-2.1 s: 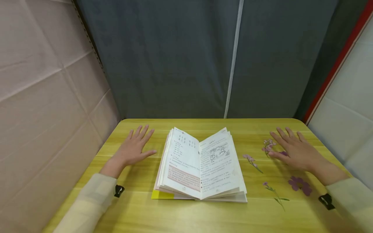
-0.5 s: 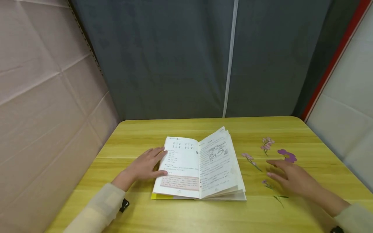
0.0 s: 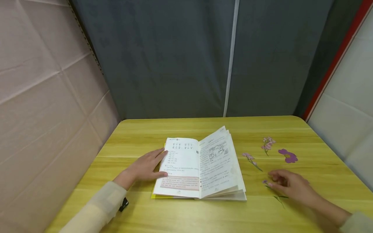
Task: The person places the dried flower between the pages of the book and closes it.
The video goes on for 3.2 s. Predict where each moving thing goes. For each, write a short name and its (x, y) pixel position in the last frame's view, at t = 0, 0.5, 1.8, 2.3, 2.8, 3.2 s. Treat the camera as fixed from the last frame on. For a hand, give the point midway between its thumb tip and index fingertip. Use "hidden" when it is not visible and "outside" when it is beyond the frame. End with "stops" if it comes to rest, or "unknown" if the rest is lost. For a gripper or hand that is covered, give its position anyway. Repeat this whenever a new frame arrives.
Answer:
small dried flower with leafy green stem: (275, 194) (275, 193) (277, 196) (270, 189) (260, 163) (242, 149)
right hand: (269, 181) (268, 185) (267, 187) (266, 181) (256, 155) (235, 139)

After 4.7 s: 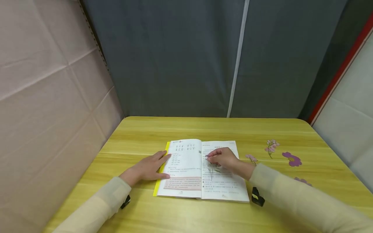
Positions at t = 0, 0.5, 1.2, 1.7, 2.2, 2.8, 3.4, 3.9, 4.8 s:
right hand: (208, 159) (206, 164) (206, 164) (216, 155) (223, 144) (228, 145) (228, 146) (228, 137) (228, 136)

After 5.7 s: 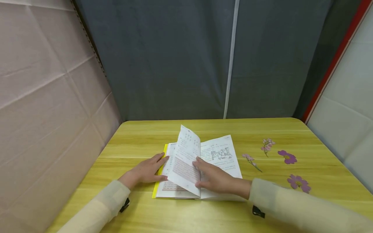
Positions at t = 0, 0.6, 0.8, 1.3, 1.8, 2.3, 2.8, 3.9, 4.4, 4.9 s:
right hand: (194, 175) (188, 185) (188, 186) (187, 187) (187, 188) (196, 176) (235, 162) (304, 172) (301, 176) (302, 180)

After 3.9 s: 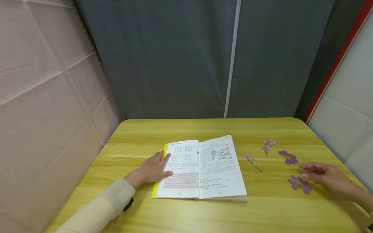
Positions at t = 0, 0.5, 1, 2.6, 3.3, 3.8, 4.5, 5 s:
light purple pressed cosmos flower: (300, 184) (300, 184) (299, 184) (269, 149) (230, 144) (215, 151) (209, 161) (207, 163)
right hand: (305, 173) (302, 177) (302, 180) (276, 150) (233, 141) (217, 147) (210, 158) (208, 160)

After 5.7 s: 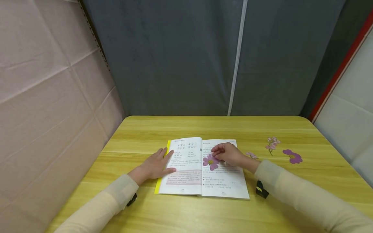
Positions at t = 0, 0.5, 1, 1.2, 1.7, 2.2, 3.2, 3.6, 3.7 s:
right hand: (214, 156) (220, 146) (227, 141) (229, 142) (229, 144) (229, 144) (226, 127) (217, 136) unknown

